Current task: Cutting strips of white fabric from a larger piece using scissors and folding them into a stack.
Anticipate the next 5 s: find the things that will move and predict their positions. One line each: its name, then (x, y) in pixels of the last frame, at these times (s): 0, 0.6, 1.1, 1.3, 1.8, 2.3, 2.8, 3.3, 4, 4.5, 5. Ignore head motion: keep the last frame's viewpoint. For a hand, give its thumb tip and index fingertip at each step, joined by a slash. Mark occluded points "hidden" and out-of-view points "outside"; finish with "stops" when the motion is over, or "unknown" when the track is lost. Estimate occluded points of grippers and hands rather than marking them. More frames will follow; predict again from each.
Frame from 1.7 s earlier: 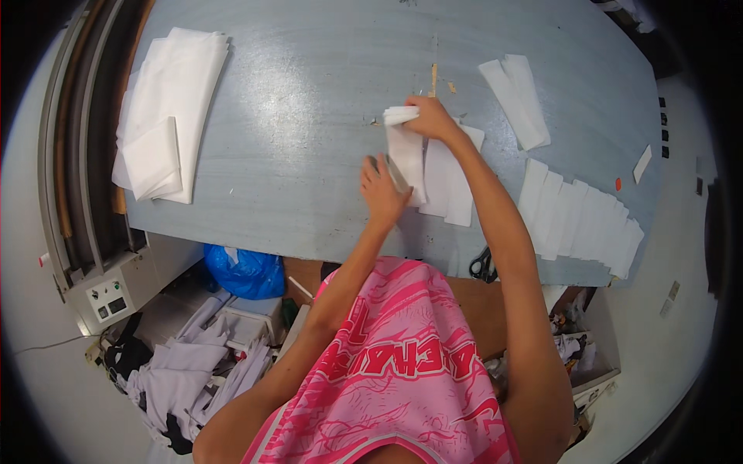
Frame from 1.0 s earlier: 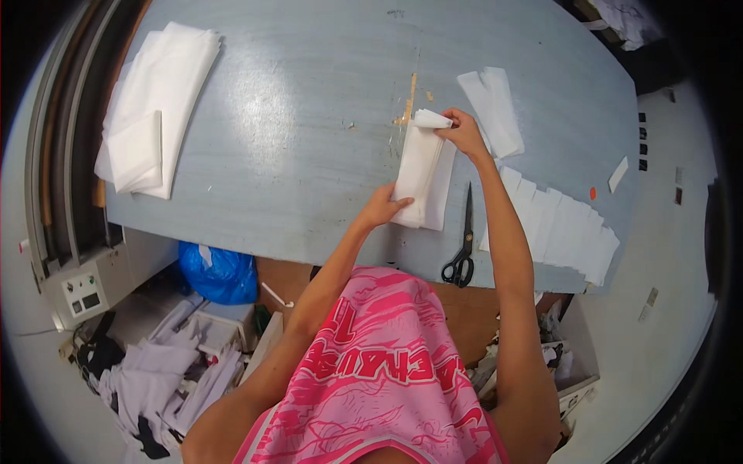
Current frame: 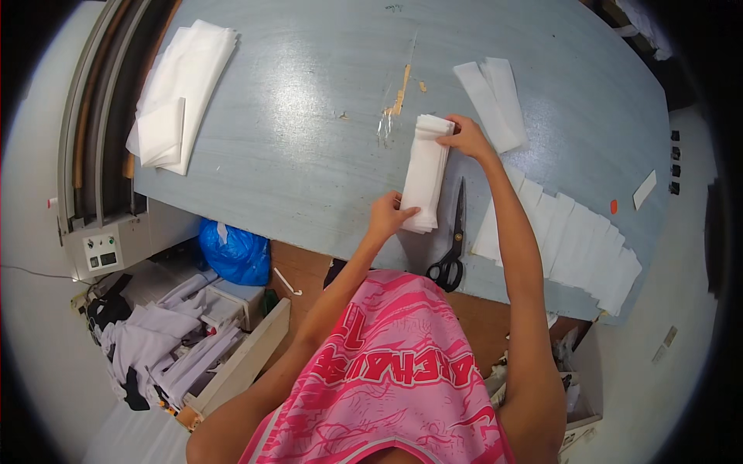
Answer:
stack of white fabric strips: (426, 172) (422, 163) (483, 100) (485, 102) (486, 105) (484, 108) (474, 116) (443, 121) (464, 102) (473, 121) (495, 218)
left hand: (417, 209)/(402, 203) (423, 200)/(409, 192) (501, 134)/(498, 137) (506, 142)/(499, 151) (471, 88)/(451, 43) (466, 78)/(460, 71) (447, 113)/(441, 96) (455, 84)/(459, 68) (465, 71)/(466, 55) (485, 89)/(486, 82) (504, 184)/(508, 170)
right hand: (436, 141)/(438, 127) (434, 137)/(437, 125) (470, 66)/(468, 59) (465, 67)/(468, 58) (508, 132)/(522, 153) (487, 143)/(503, 157) (479, 154)/(508, 151) (433, 149)/(430, 137) (465, 122)/(481, 143) (459, 157)/(470, 165) (489, 250)/(492, 257)

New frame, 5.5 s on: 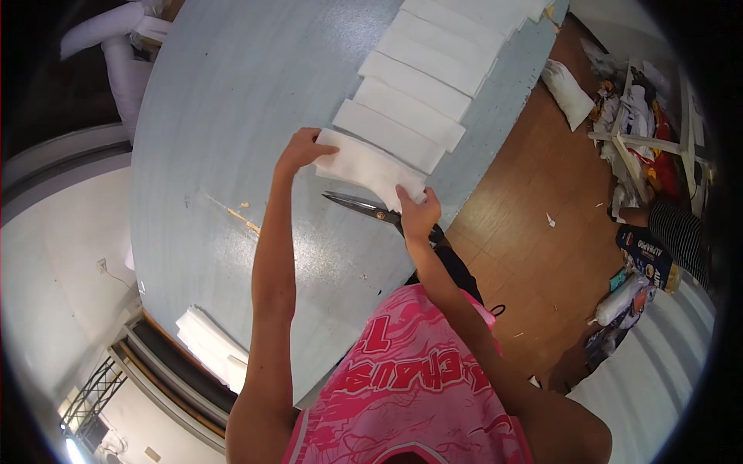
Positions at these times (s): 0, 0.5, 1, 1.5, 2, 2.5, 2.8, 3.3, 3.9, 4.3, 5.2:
stack of white fabric strips: (371, 169) (398, 139) (418, 127) (451, 179) (429, 258) (390, 150) (391, 140) (392, 143) (456, 213) (468, 204) (411, 116)
left hand: (335, 146)/(328, 139) (360, 114)/(351, 104) (373, 93)/(361, 78) (444, 211)/(459, 165) (415, 342)/(428, 313) (344, 130)/(333, 118) (348, 118)/(336, 103) (348, 123)/(346, 114) (423, 253)/(446, 218) (453, 294)/(445, 265) (364, 98)/(352, 88)
right hand: (397, 186)/(416, 186) (428, 162)/(445, 167) (472, 158)/(480, 148) (468, 204)/(470, 182) (447, 201)/(449, 195) (430, 177)/(447, 168) (423, 161)/(444, 161) (426, 171)/(440, 168) (483, 180)/(483, 175) (483, 148)/(466, 129) (444, 140)/(463, 137)

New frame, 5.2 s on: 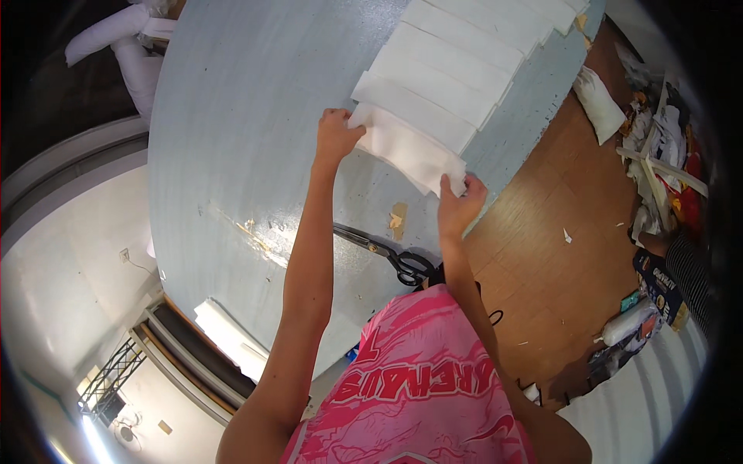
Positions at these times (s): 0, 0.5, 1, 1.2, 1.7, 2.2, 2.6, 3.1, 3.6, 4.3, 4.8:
stack of white fabric strips: (407, 148) (409, 149) (443, 210) (465, 176) (430, 164) (417, 119) (410, 120) (452, 113) (492, 119) (435, 91) (431, 111)
left hand: (359, 127)/(347, 116) (360, 129)/(356, 115) (396, 254)/(423, 223) (434, 284)/(458, 249) (374, 134)/(372, 115) (371, 101)/(354, 89) (367, 111)/(360, 101) (413, 82)/(412, 64) (446, 134)/(466, 88) (380, 67)/(367, 54) (382, 89)/(372, 82)
right hand: (441, 176)/(463, 173) (446, 172)/(461, 170) (468, 200)/(475, 176) (470, 177)/(498, 139) (468, 199)/(465, 193) (453, 140)/(477, 139) (447, 143)/(467, 146) (481, 153)/(491, 150) (502, 156)/(500, 142) (466, 109)/(492, 109) (467, 129)/(487, 131)

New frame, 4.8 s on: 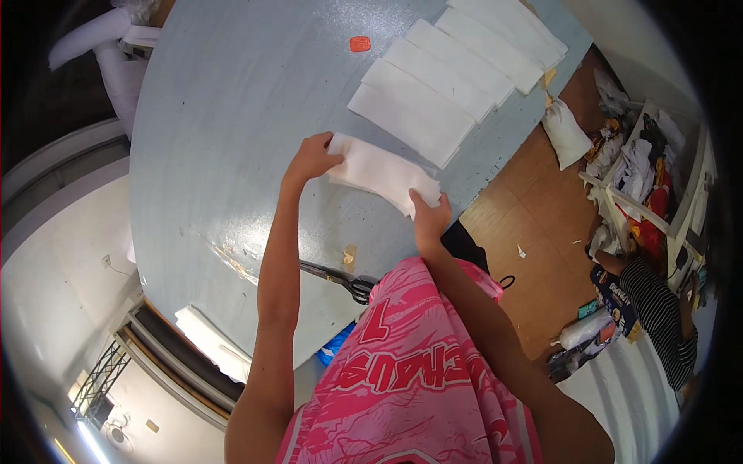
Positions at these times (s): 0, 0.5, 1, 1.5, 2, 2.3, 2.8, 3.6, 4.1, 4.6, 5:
stack of white fabric strips: (383, 174) (425, 200) (397, 193) (410, 135) (407, 136) (417, 164) (413, 143) (439, 104) (443, 85) (442, 86) (442, 94)
left hand: (341, 157)/(334, 145) (389, 260)/(404, 234) (354, 174)/(353, 152) (369, 110)/(361, 102) (366, 115)/(354, 101) (394, 197)/(401, 175) (364, 102)/(357, 92) (389, 88)/(376, 83) (406, 56)/(395, 50) (395, 61)/(381, 51) (398, 70)/(384, 64)
right hand: (413, 190)/(433, 188) (446, 212)/(482, 185) (424, 223)/(424, 210) (447, 153)/(465, 149) (436, 155)/(464, 146) (415, 187)/(435, 127) (443, 170)/(440, 153) (488, 118)/(489, 87) (477, 122)/(457, 108) (480, 103)/(469, 99) (476, 110)/(475, 106)

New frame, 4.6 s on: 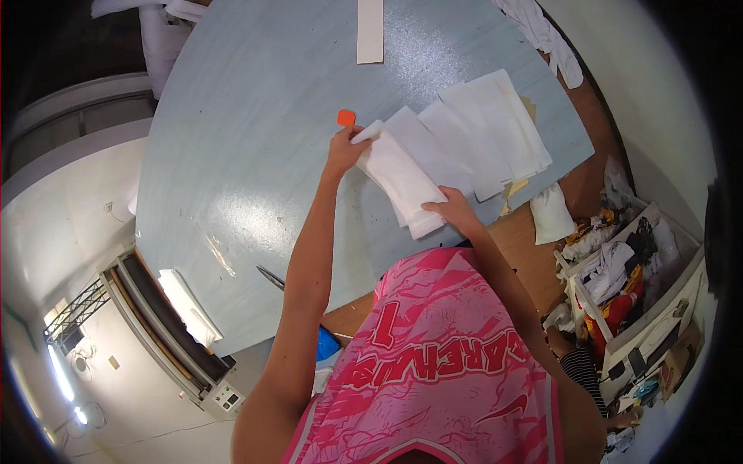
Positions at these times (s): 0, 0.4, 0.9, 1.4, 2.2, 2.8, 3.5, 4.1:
stack of white fabric strips: (401, 179) (400, 184) (427, 168) (434, 184) (423, 185) (431, 168) (404, 192) (369, 205)
left hand: (369, 145)/(362, 129) (368, 155)/(360, 144) (397, 132)/(390, 122) (412, 158)/(409, 140) (388, 141)/(384, 131) (406, 128)/(395, 111) (368, 182)/(366, 160) (337, 213)/(308, 162)
right hand: (423, 206)/(421, 195) (424, 206)/(429, 198) (454, 200)/(455, 195) (453, 216)/(457, 202) (452, 219)/(450, 205) (447, 195)/(451, 186) (436, 221)/(438, 205) (393, 237)/(381, 195)

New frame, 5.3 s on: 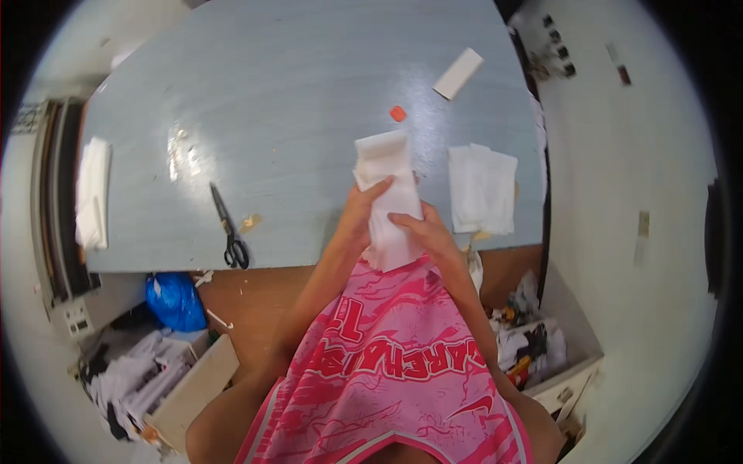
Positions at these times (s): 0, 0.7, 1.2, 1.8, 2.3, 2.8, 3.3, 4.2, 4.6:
stack of white fabric strips: (389, 200) (463, 201) (465, 203) (466, 199) (483, 195) (530, 206) (534, 216) (525, 215) (526, 217)
left hand: (391, 179)/(399, 166) (456, 168)/(455, 159) (450, 179)/(446, 166) (462, 172)/(450, 149) (500, 179)/(496, 154) (535, 228)/(541, 191) (560, 229)/(563, 208) (551, 230)/(553, 212) (533, 213)/(534, 194)
right hand: (391, 215)/(387, 203) (473, 227)/(469, 223) (469, 228)/(467, 226) (472, 226)/(472, 221) (477, 230)/(479, 221) (514, 217)/(533, 193) (518, 215)/(529, 210) (508, 214)/(518, 194) (515, 235)/(527, 207)

